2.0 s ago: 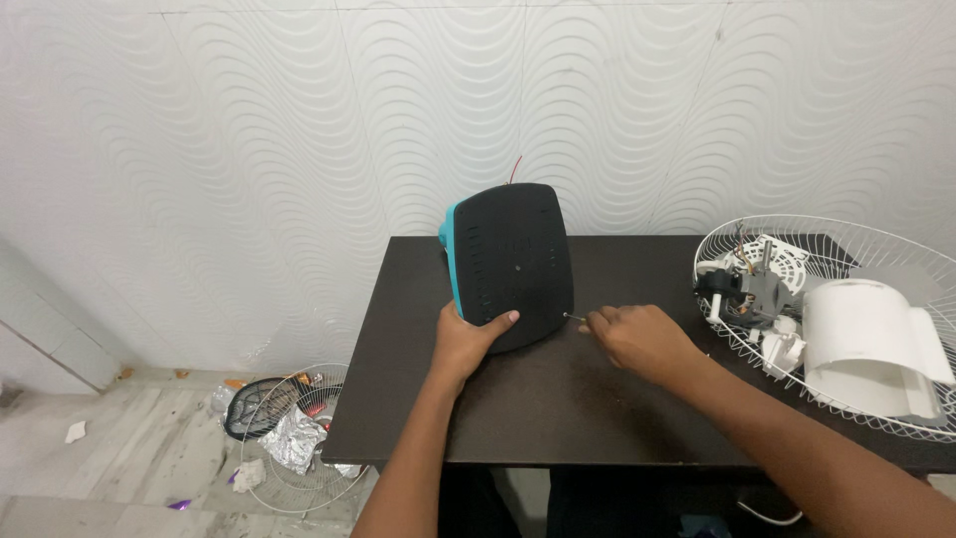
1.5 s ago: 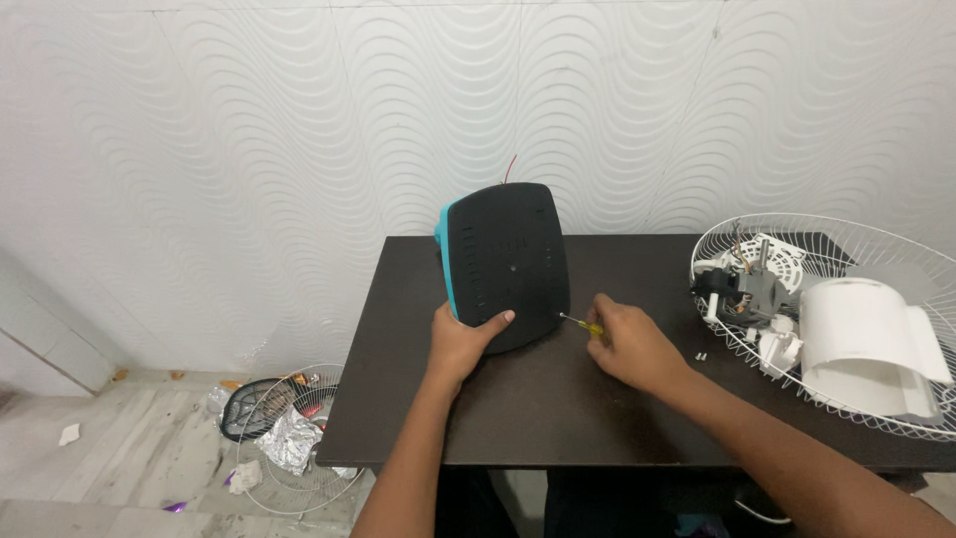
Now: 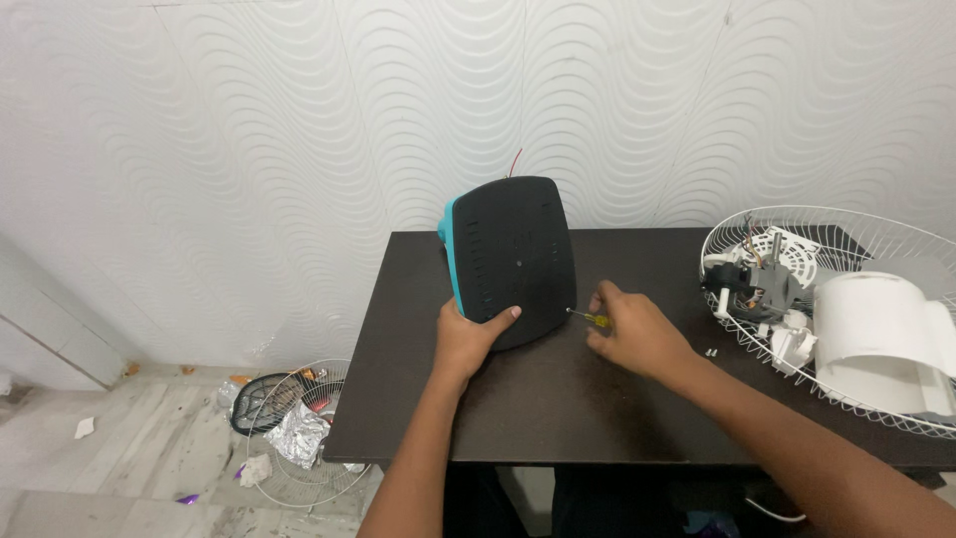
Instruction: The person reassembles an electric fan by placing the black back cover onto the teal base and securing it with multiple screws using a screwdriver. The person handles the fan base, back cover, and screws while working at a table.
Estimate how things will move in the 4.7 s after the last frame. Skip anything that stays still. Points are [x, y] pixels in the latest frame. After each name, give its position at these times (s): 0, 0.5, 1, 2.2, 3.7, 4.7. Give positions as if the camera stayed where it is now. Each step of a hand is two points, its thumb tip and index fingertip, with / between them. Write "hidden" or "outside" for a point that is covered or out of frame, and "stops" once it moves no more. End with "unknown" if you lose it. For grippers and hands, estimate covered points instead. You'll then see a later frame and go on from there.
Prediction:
teal fan base with black cover: [512, 262] [509, 261] [503, 263] [503, 263] [509, 254] [515, 295]
yellow screwdriver: [595, 318] [584, 316] [595, 323] [601, 321] [594, 312] [637, 322]
left hand: [519, 312]/[496, 298] [514, 313]/[493, 296] [557, 333]/[551, 313] [589, 317]/[602, 323] [484, 316]/[457, 287] [460, 250]/[440, 239]
right hand: [591, 334]/[599, 311] [586, 313]/[604, 324] [593, 336]/[599, 318] [602, 330]/[607, 309] [607, 314]/[611, 318] [618, 313]/[627, 345]

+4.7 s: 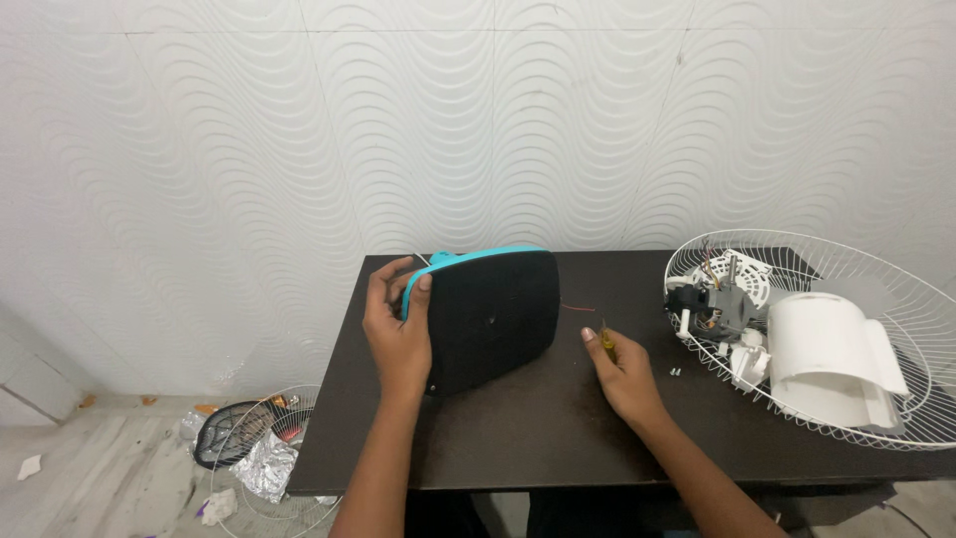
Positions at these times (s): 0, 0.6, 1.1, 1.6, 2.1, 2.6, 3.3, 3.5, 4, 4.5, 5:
teal fan base with black cover: [485, 318] [497, 311] [504, 306] [524, 301] [532, 280] [535, 280] [547, 278] stops
yellow screwdriver: [606, 342] [619, 342] [622, 346] [631, 341] [636, 339] [628, 339] [629, 336] [623, 335] [652, 370] [686, 387] [680, 381]
left hand: [429, 275]/[410, 264] [466, 346]/[443, 323] [437, 282]/[444, 281] [534, 372]/[496, 318] [529, 349]/[494, 294] [527, 348]/[492, 297] [523, 360]/[498, 303] [526, 354]/[503, 310] stops
right hand: [588, 333]/[597, 365] [592, 332]/[597, 312] [587, 338]/[585, 311] [598, 332]/[596, 315] [602, 325]/[597, 314] [597, 327]/[593, 318] [598, 324]/[606, 314] [594, 326]/[597, 318] [624, 363]/[632, 342] [673, 385]/[680, 352] [672, 385]/[679, 357]

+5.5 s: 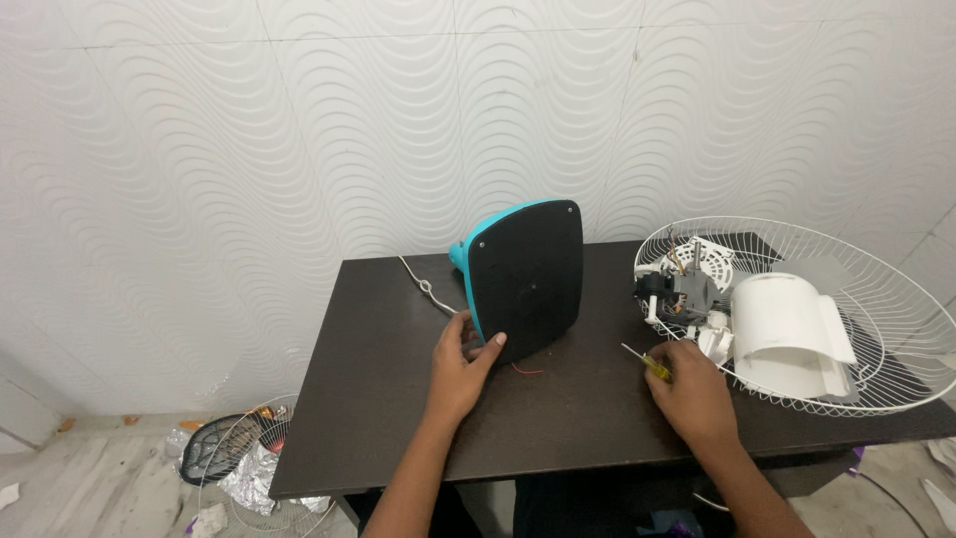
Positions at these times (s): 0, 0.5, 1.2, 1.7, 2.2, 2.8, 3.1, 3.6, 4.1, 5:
teal fan base with black cover: [524, 281] [526, 268] [533, 262] [538, 261] [542, 262] [540, 264] [533, 263] [518, 259] stops
yellow screwdriver: [653, 365] [590, 362] [551, 333] [547, 333] [542, 333] [543, 331] [545, 331] [558, 352] [548, 356] [540, 358]
small silver screw: hidden hidden [517, 344] [513, 340] [513, 338] [515, 339] [510, 339] [502, 339] [493, 340] [493, 340]
right hand: [650, 372]/[657, 358] [572, 373]/[577, 366] [523, 344]/[524, 336] [520, 346]/[521, 340] [519, 345]/[518, 339] [521, 347]/[522, 341] [523, 344]/[530, 330] [547, 352]/[545, 341] [537, 358]/[535, 344] [527, 352]/[536, 353]

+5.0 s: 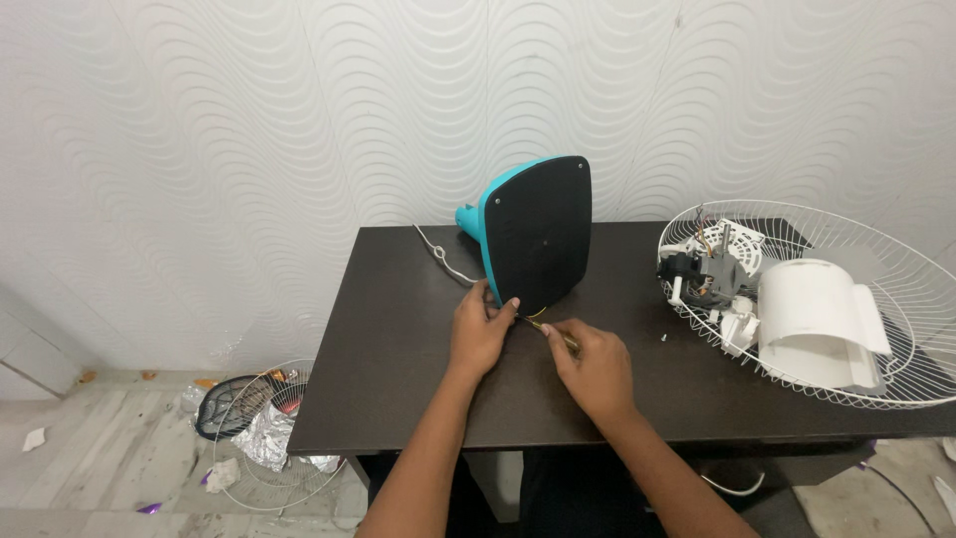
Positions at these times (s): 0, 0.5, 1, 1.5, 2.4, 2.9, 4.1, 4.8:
yellow screwdriver: [557, 335] [539, 329] [536, 328] [535, 327] [544, 330] [534, 324] [525, 323] [524, 321]
left hand: [516, 299]/[494, 280] [512, 297]/[491, 278] [510, 298]/[487, 279] [511, 295]/[490, 278] [489, 303]/[472, 294] [533, 323]/[550, 330] [515, 310]/[531, 323] [514, 310]/[523, 325]
right hand: [545, 328]/[553, 330] [538, 333]/[554, 341] [540, 330]/[555, 338] [539, 332]/[555, 339] [550, 343]/[563, 329] [547, 330]/[555, 329] [540, 348]/[540, 326] [541, 345]/[542, 324]

